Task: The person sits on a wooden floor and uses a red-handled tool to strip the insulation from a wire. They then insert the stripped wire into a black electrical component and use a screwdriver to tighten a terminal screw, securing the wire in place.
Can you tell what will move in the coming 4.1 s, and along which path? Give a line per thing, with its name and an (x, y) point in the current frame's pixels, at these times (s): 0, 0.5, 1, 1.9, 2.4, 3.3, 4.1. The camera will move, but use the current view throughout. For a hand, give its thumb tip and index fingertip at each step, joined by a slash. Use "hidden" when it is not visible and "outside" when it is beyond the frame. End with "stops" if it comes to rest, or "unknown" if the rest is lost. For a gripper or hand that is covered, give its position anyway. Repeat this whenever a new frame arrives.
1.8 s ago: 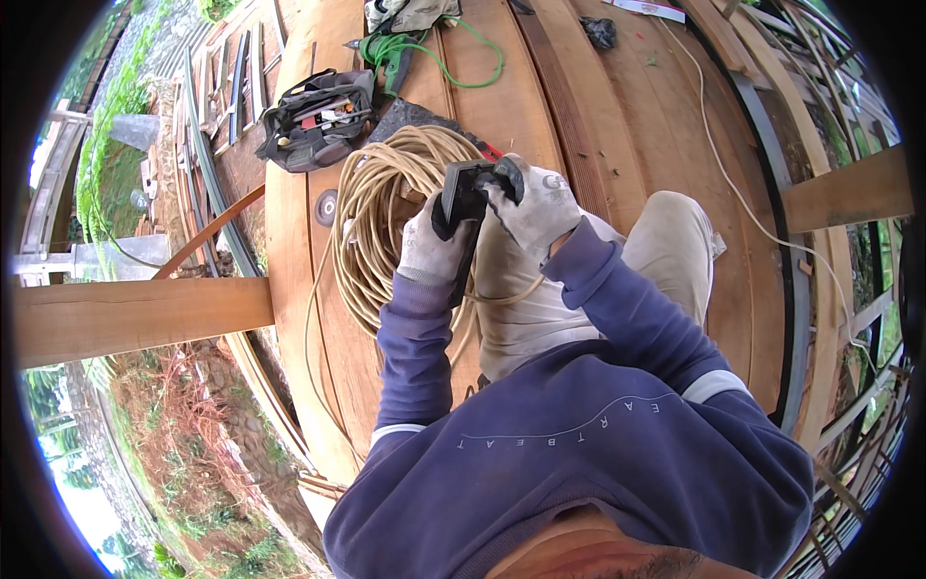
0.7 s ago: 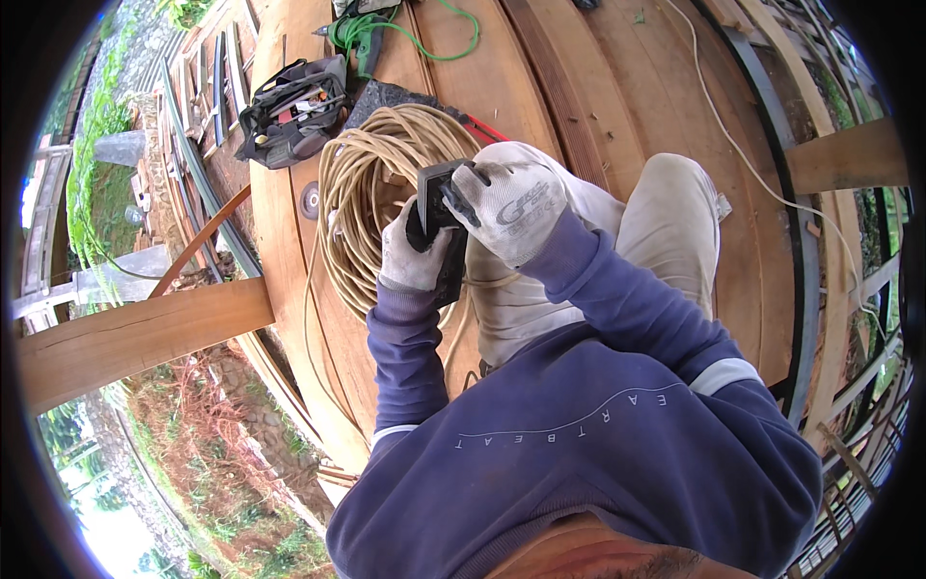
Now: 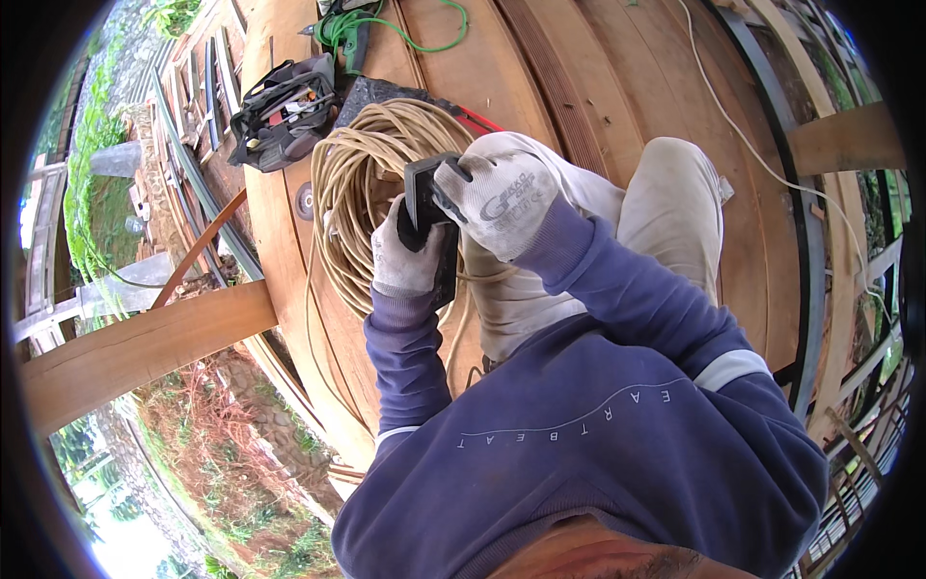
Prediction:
black power strip: (438, 229) (436, 229) (453, 226) (437, 241) (455, 232) (456, 221) (449, 210)
coiled beige cable: (488, 276) (488, 276) (502, 288) (500, 284) (509, 285) (517, 279) (526, 272)
left hand: (440, 221)/(422, 192) (439, 219)/(422, 195) (451, 222)/(444, 193) (452, 232)/(441, 206) (474, 208)/(462, 183) (478, 206)/(473, 185) (475, 192)/(477, 176)
right hand: (464, 206)/(443, 173) (460, 205)/(446, 176) (480, 191)/(475, 181) (483, 204)/(474, 190) (511, 195)/(496, 150) (508, 182)/(497, 157) (516, 168)/(510, 145)

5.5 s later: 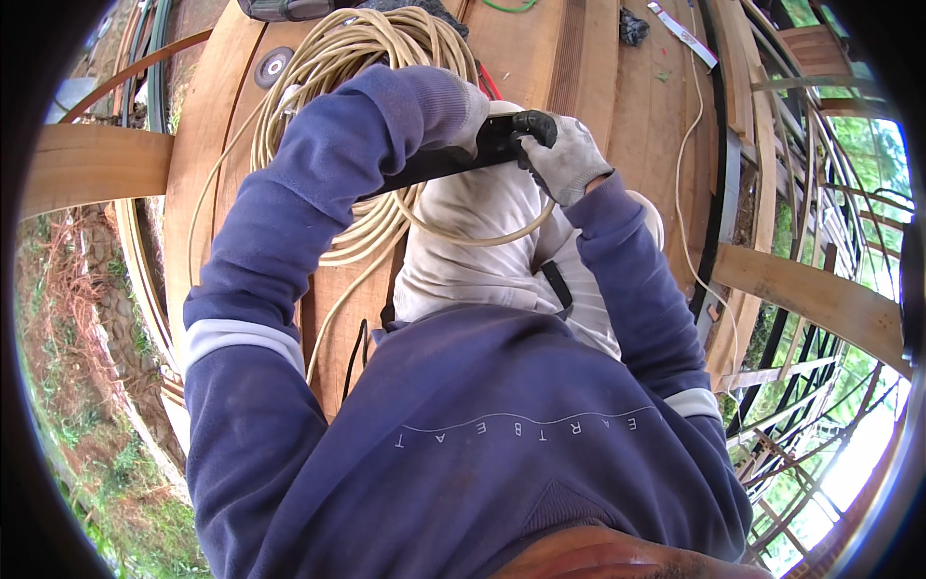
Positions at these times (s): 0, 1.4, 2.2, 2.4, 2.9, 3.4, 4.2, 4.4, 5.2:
black power strip: (434, 162) (466, 148) (459, 155) (462, 152) (464, 155) (462, 157) (455, 163) (455, 161) (466, 154)
left hand: (469, 161)/(462, 134) (440, 177)/(460, 113) (437, 188)/(446, 120) (437, 192)/(446, 121) (440, 202)/(444, 126) (446, 197)/(444, 123) (447, 197)/(439, 124) (442, 198)/(438, 127) (445, 196)/(448, 123)
right hand: (524, 138)/(519, 124) (525, 140)/(522, 126) (518, 139)/(522, 123) (523, 148)/(532, 131) (533, 142)/(523, 133) (523, 148)/(526, 112) (508, 139)/(504, 124) (503, 133)/(506, 118) (518, 147)/(524, 118)

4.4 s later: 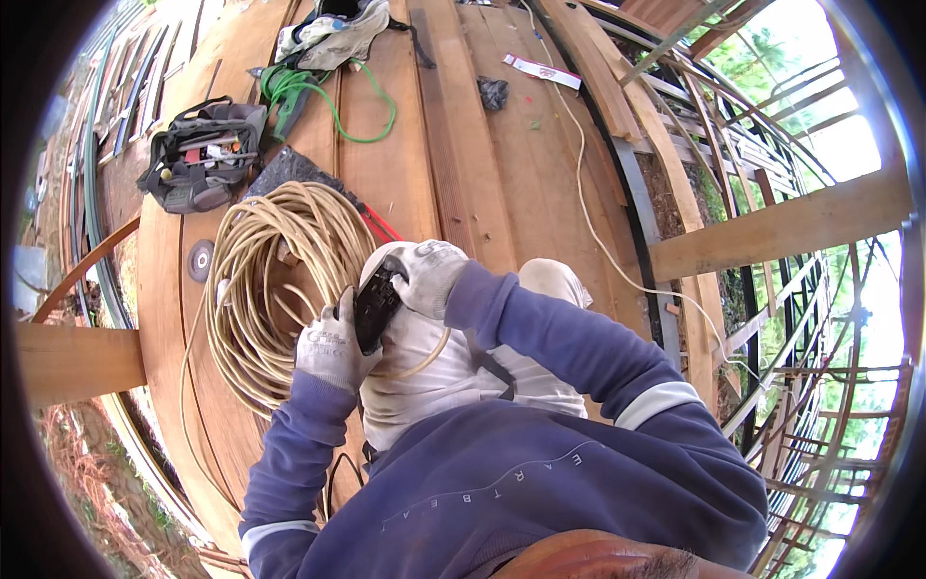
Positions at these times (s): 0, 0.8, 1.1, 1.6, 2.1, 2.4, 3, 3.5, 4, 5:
black power strip: (370, 313) (376, 305) (373, 303) (348, 297) (346, 292) (342, 277) (310, 296) (322, 276) (302, 285) (445, 272)
coiled beige cable: (424, 363) (428, 363) (422, 370) (419, 377) (417, 386) (419, 389) (414, 410) (424, 401) (412, 408) (486, 369)
left hand: (372, 347)/(346, 289) (373, 345)/(352, 284) (364, 344)/(350, 280) (350, 320)/(357, 258) (347, 312)/(371, 253) (354, 287)/(385, 243) (386, 339)/(374, 294) (393, 333)/(385, 301) (391, 332)/(375, 303) (431, 352)/(418, 323)
right hand: (396, 277)/(396, 260) (413, 283)/(410, 255) (429, 283)/(426, 271) (455, 259)/(438, 240) (429, 304)/(416, 263) (424, 295)/(420, 275) (409, 334)/(401, 313) (434, 352)/(424, 348) (412, 348)/(401, 348) (485, 334)/(476, 321)

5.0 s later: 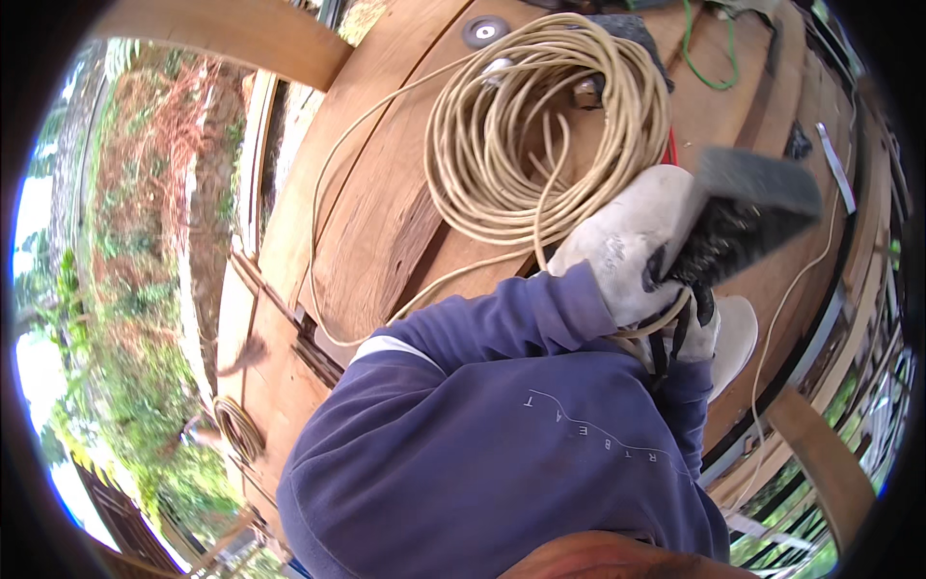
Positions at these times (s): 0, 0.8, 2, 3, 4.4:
black power strip: (735, 224) (438, 58) (483, 84) (501, 90) (477, 70)
coiled beige cable: (654, 326) (533, 247) (568, 247) (578, 256) (539, 230)
left hand: (663, 271)/(678, 239) (521, 121)/(510, 88) (561, 138)/(561, 120) (582, 140)/(577, 127) (536, 122)/(529, 96)
right hand: (681, 299)/(682, 282) (675, 275)/(676, 257) (599, 191)/(577, 180) (618, 161)/(625, 143) (570, 137)/(574, 140)

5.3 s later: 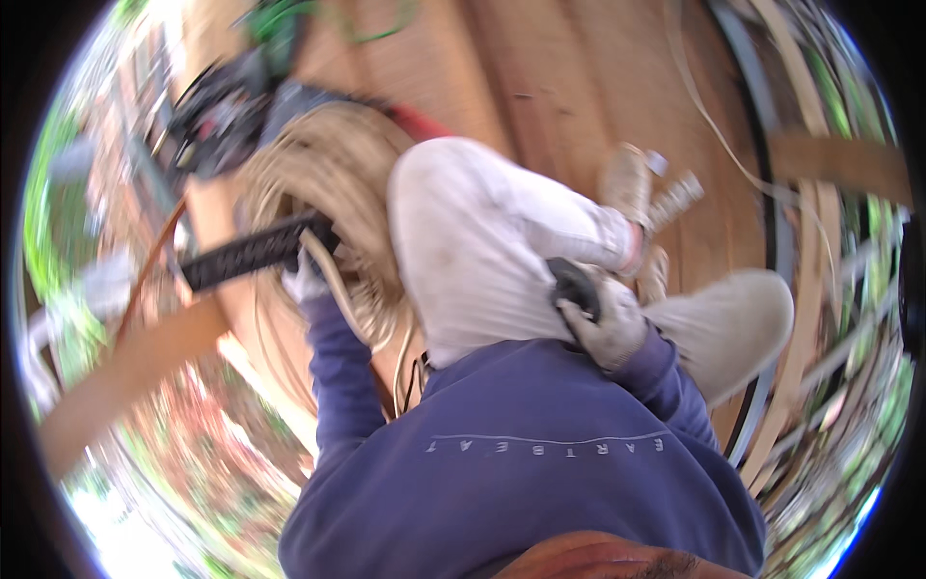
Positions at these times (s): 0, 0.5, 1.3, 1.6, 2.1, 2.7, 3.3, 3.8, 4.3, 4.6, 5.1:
black power strip: (260, 250) (244, 362) (217, 347) (222, 362) (207, 339) (328, 163) (334, 163) (326, 164) (304, 164) stops
coiled beige cable: (362, 333) (372, 365) (376, 344) (374, 349) (371, 364) (453, 337) (449, 341) (463, 319) (452, 310) stops
screwdriver: hidden hidden hidden hidden (364, 208) (444, 228) (453, 228) (506, 292) (500, 254) (495, 258) (492, 259)
left hand: (302, 243)/(295, 231) (277, 335)/(267, 319) (270, 315)/(250, 309) (266, 323)/(251, 319) (262, 310)/(244, 300) (415, 222)/(400, 200) (416, 222)/(397, 197) (412, 221)/(390, 198) (392, 213)/(371, 190) (391, 217)/(373, 200) (394, 216)/(370, 198)
right hand: (562, 304)/(567, 264) (495, 278)/(479, 245) (355, 180)/(373, 165) (351, 202)/(365, 187) (374, 230)/(360, 228) (450, 268)/(443, 246) (433, 251)/(430, 254) (503, 306)/(483, 286) (550, 298)/(537, 258) (543, 299)/(527, 265) (532, 297)/(518, 266)

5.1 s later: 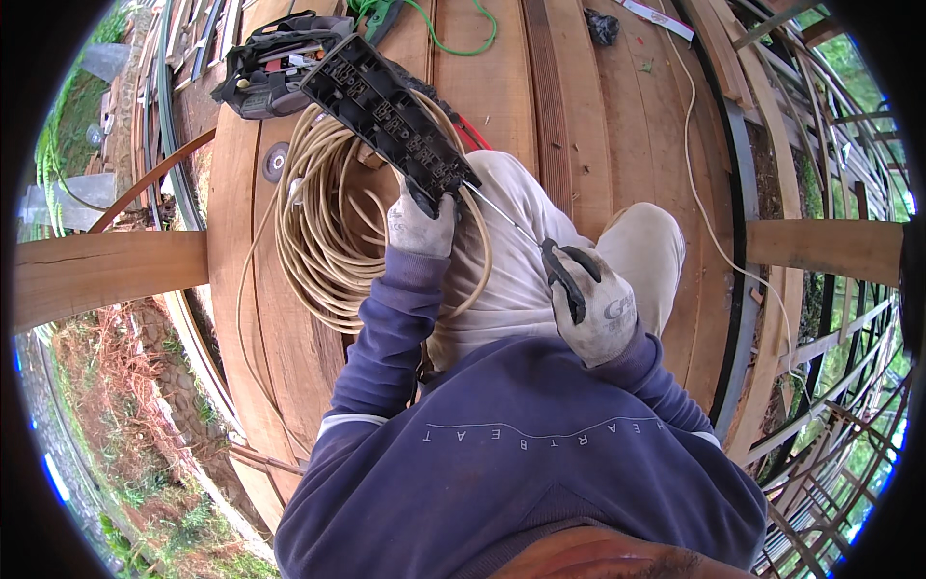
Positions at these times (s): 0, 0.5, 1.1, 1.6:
right hand: (560, 284)/(560, 251) (559, 283)/(559, 247) (573, 294)/(577, 251) (577, 289)/(586, 238)

